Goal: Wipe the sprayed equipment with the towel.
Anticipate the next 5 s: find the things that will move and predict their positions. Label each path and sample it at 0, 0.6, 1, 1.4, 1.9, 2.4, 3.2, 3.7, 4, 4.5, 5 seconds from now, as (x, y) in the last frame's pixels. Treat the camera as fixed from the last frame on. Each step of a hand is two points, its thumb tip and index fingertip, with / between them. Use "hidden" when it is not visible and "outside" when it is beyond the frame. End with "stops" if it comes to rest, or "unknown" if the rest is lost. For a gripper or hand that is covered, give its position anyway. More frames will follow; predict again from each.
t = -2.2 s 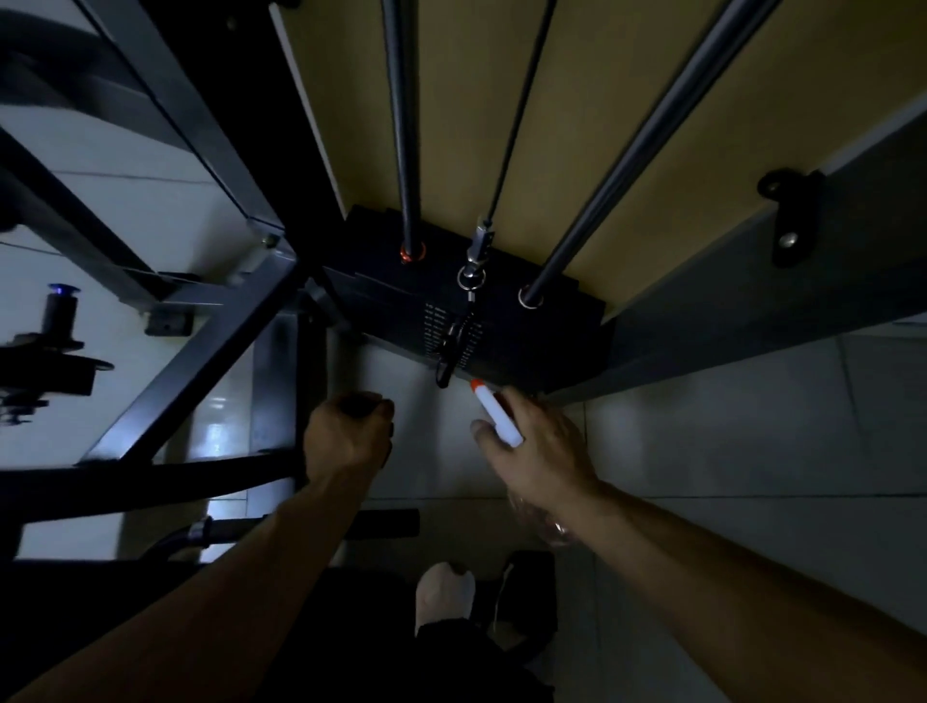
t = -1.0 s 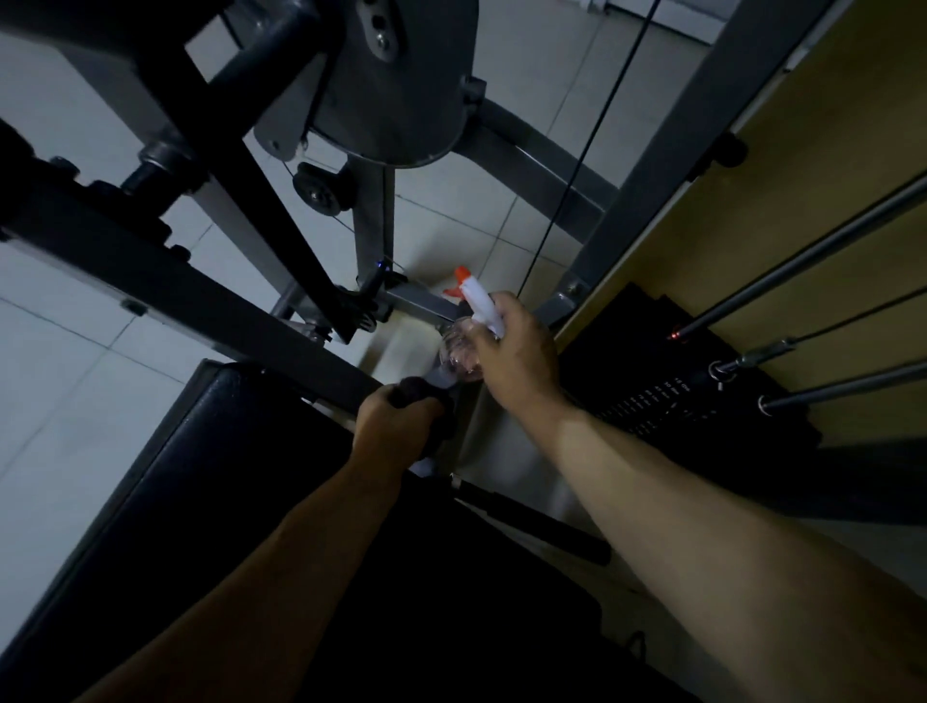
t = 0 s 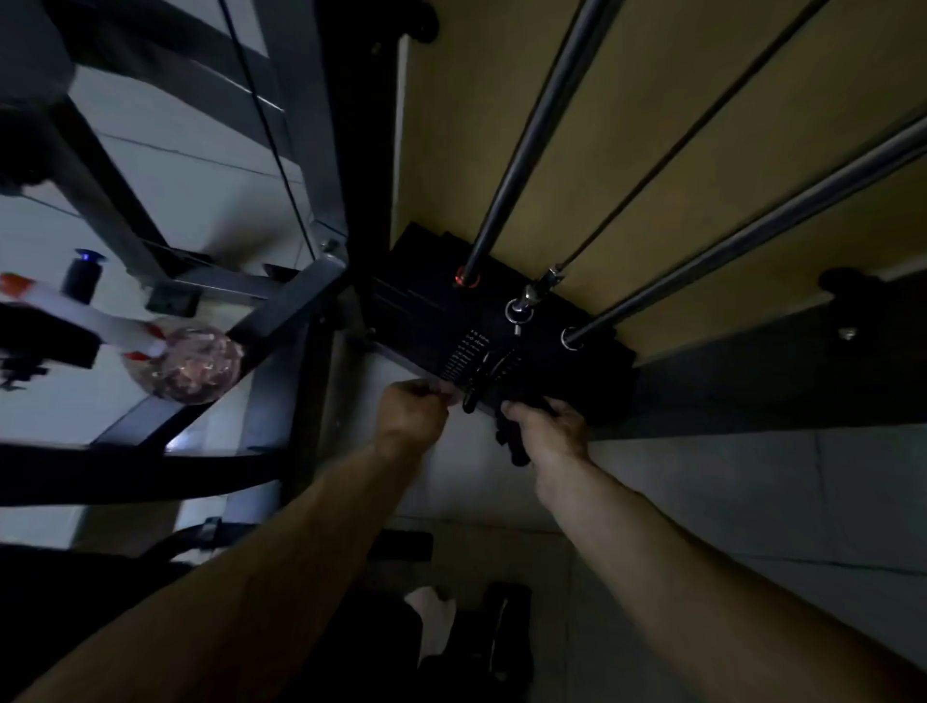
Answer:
small dark towel: (517, 426) (526, 410) (489, 392) (460, 410) (461, 465) (452, 404) (467, 415) (478, 414) (502, 421) (457, 425) (476, 429)
metal weight selector pin with black knob: (472, 394) (475, 394) (424, 414) (407, 390) (426, 403) (435, 417) (449, 441) (450, 440) (443, 418) (434, 397) (441, 431)
left hand: (439, 406)/(456, 398) (483, 376)/(475, 382) (421, 431)/(405, 416) (403, 407)/(398, 381) (457, 414)/(459, 430) (448, 445)/(459, 451) (443, 454)/(449, 458) (449, 448)/(454, 472) (433, 444)/(442, 434) (422, 431)/(434, 434) (445, 423)/(468, 433)
right hand: (503, 402)/(526, 394) (515, 401)/(535, 391) (472, 407)/(487, 358) (459, 414)/(460, 406) (459, 483)/(459, 476) (444, 395)/(435, 362) (439, 402)/(432, 397) (446, 396)/(470, 371) (466, 380)/(482, 387) (447, 392)/(470, 378) (481, 391)/(448, 406)

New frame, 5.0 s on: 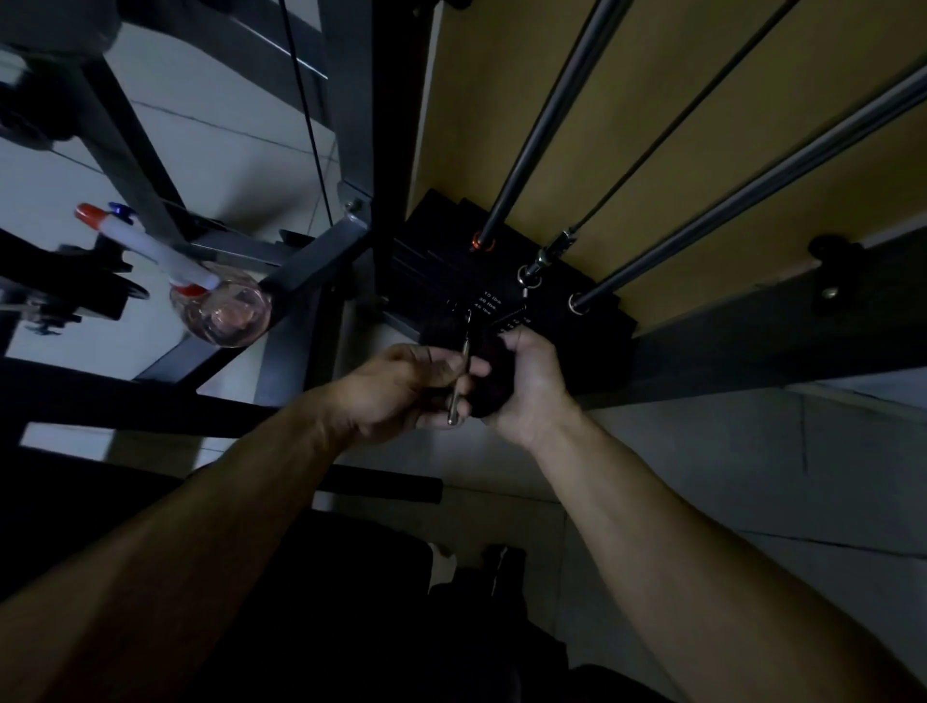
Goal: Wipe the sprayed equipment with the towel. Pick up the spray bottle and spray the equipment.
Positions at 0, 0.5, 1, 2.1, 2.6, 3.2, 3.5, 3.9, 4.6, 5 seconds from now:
clear spray bottle with white and orange trigger head: (204, 296) (204, 296) (204, 296) (204, 296) (204, 296) (204, 296) (204, 296) (204, 296) (225, 290) (220, 319)
small dark towel: (491, 374) (476, 362) (484, 351) (533, 379) (494, 393) (487, 413) (483, 366) (486, 379) (41, 401) outside
metal weight selector pin with black knob: (462, 371) (456, 335) (462, 364) (456, 336) (473, 368) (496, 342) (497, 324) (498, 322) hidden hidden
left hand: (465, 364)/(486, 374) (436, 365)/(442, 384) (451, 384)/(460, 377) (439, 357)/(438, 353) (455, 353)/(470, 349) (463, 365)/(475, 364) (450, 339)/(458, 335) (433, 350)/(436, 350) (89, 396)/(81, 377) (18, 429)/outside
right hand: (497, 342)/(467, 352) (482, 336)/(497, 323) (485, 300)/(485, 314) (505, 376)/(525, 383) (479, 398)/(478, 390) (475, 384)/(483, 379) (463, 329)/(470, 341) (485, 330)/(512, 338) (138, 294)/(195, 231) (120, 311)/(159, 292)

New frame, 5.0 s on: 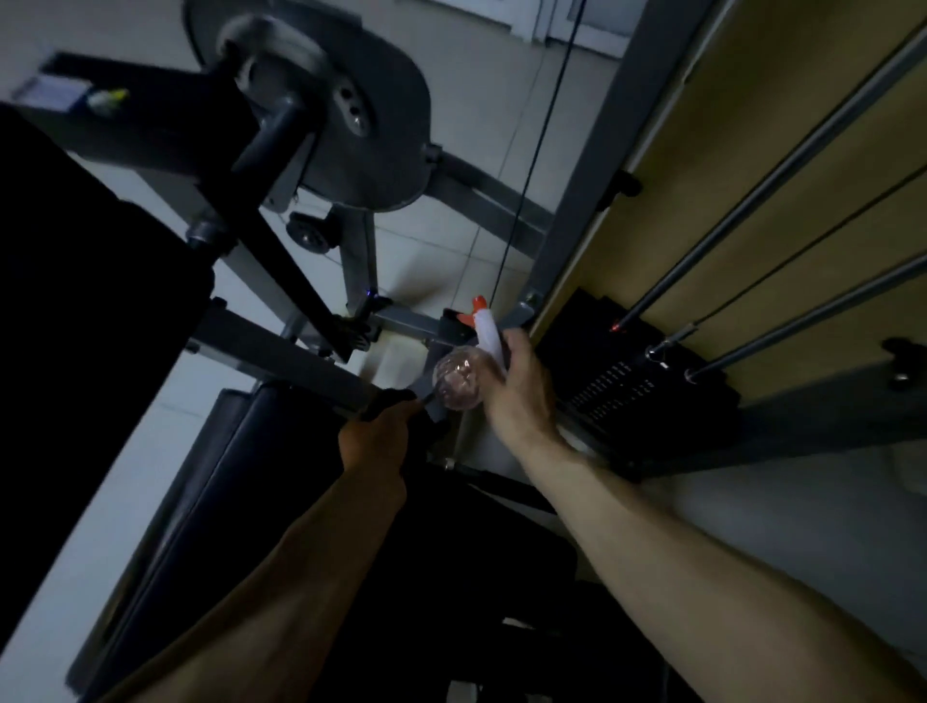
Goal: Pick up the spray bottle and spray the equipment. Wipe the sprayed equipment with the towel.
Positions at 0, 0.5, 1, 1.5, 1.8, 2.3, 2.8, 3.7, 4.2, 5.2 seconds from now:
clear spray bottle with white and orange trigger head: (468, 365) (542, 502) outside outside outside outside (369, 663) hidden hidden hidden
small dark towel: (395, 413) (418, 600) hidden hidden hidden hidden hidden hidden hidden (224, 261)
left hand: (427, 406)/(414, 403) (486, 517)/(492, 510) unknown
right hand: (473, 354)/(485, 346) (654, 634)/(741, 377) unknown

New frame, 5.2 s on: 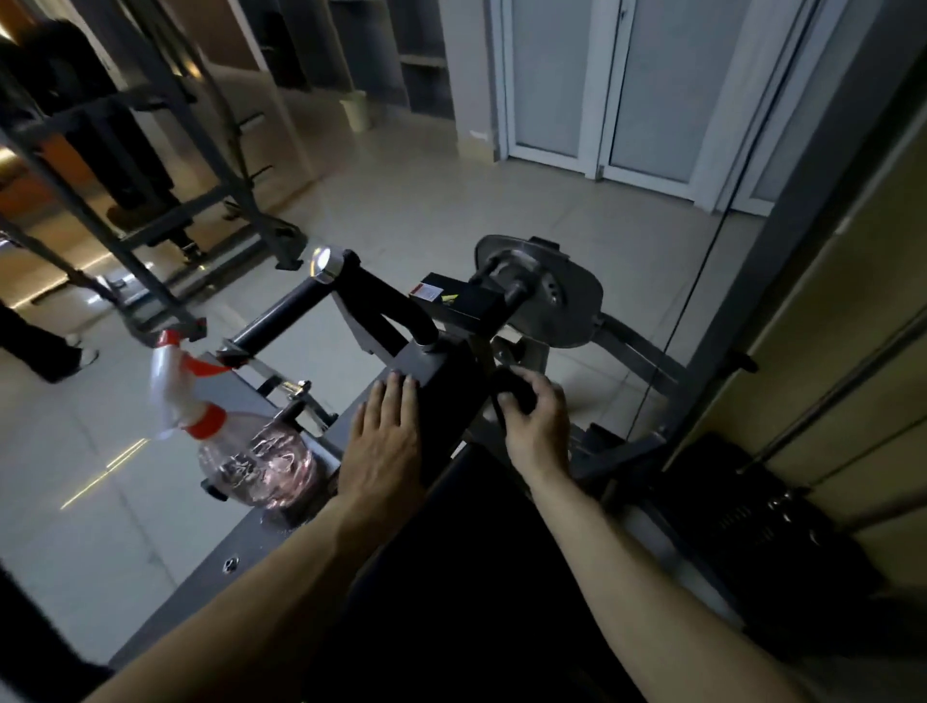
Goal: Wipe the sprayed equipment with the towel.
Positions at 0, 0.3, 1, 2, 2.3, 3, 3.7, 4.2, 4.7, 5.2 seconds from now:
small dark towel: (508, 390) (484, 398) (449, 436) (462, 461) (490, 392) (443, 439) (439, 466) (455, 473) (433, 503) (402, 502)
left hand: (429, 463)/(404, 371) (410, 461)/(404, 372) (422, 459)/(402, 374) (430, 458)/(403, 373) (413, 462)/(403, 372) (384, 599)/(387, 562) (382, 571)/(382, 568) (362, 568)/(374, 535) (378, 566)/(383, 540) (345, 639)/(341, 634)
right hand: (507, 390)/(510, 367) (479, 391)/(482, 372) (454, 429)/(457, 408) (460, 463)/(467, 450) (490, 404)/(496, 388) (441, 443)/(432, 423) (431, 473)/(427, 452) (443, 482)/(442, 462) (419, 515)/(414, 494) (393, 511)/(378, 488)

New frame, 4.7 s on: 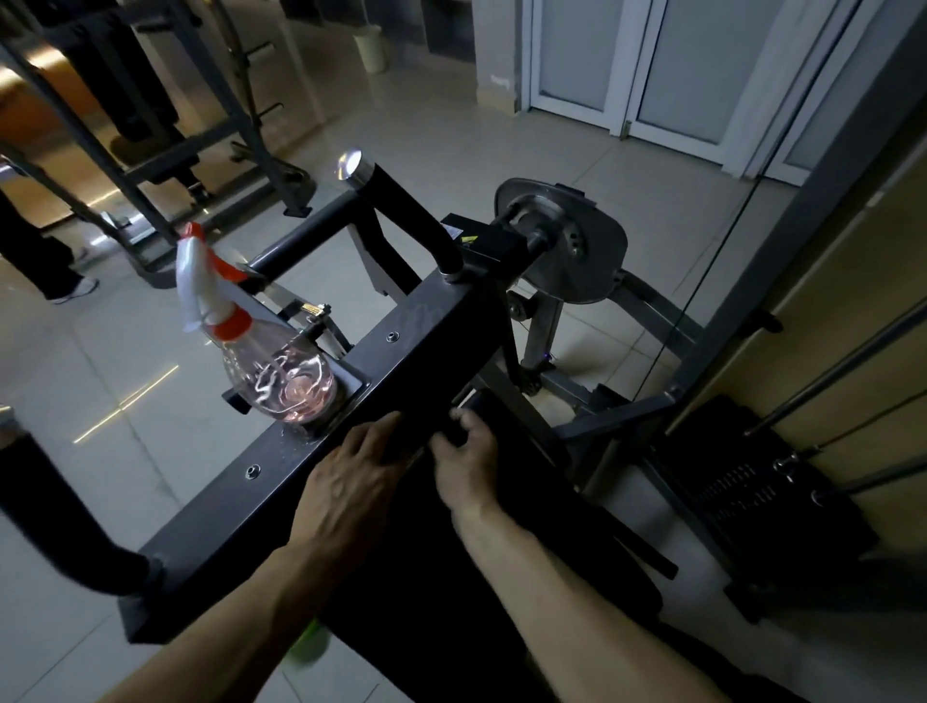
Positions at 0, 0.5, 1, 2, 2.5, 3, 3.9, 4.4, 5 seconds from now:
small dark towel: (450, 431) (421, 427) (430, 446) (417, 444) (426, 425) (436, 407) (401, 498) (425, 472) (420, 445)
left hand: (396, 484)/(401, 462) (363, 547)/(360, 542) (359, 537)/(362, 515) (279, 588)/(253, 490) unknown
right hand: (436, 442)/(433, 420) (411, 435)/(398, 411) (424, 451)/(416, 428) (408, 442)/(398, 416) unknown

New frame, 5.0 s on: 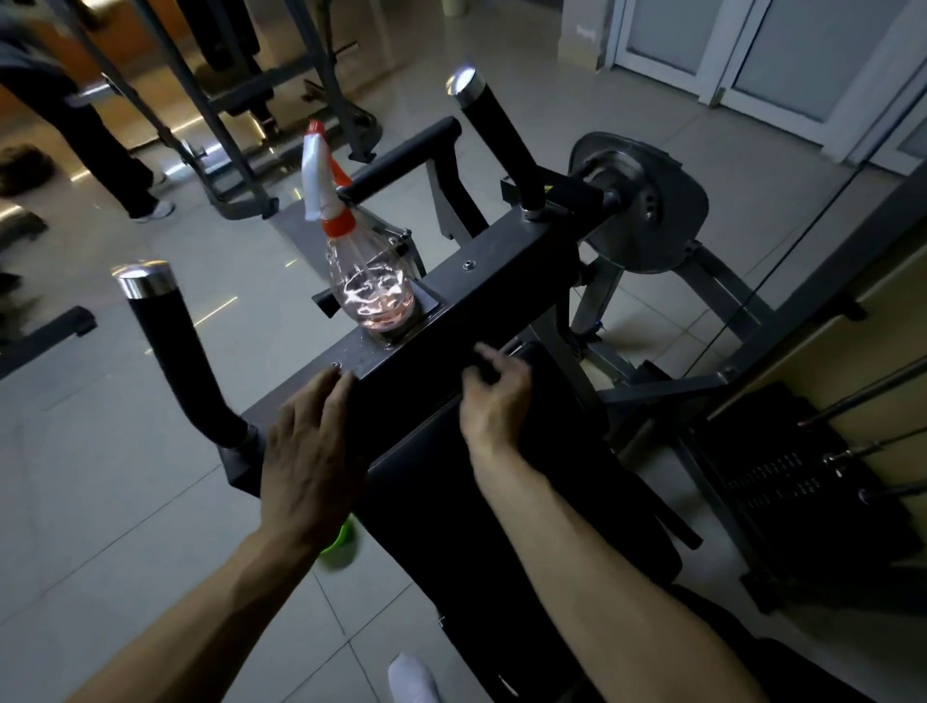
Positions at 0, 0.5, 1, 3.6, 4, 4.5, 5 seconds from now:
small dark towel: (482, 370) (457, 369) (408, 408) (388, 434) (291, 518) (297, 513) (303, 525)
left hand: (360, 455)/(339, 377) (301, 476)/(305, 406) (298, 486)/(303, 411) (298, 498)/(252, 446) (245, 478)/(230, 442) (247, 478)/(239, 439) (255, 477)/(240, 447)
right hand: (468, 368)/(471, 347) (446, 374)/(443, 350) (403, 409)/(399, 385) (378, 439)/(378, 413) (280, 518)/(274, 501) (298, 510)/(291, 491) (297, 532)/(292, 522)

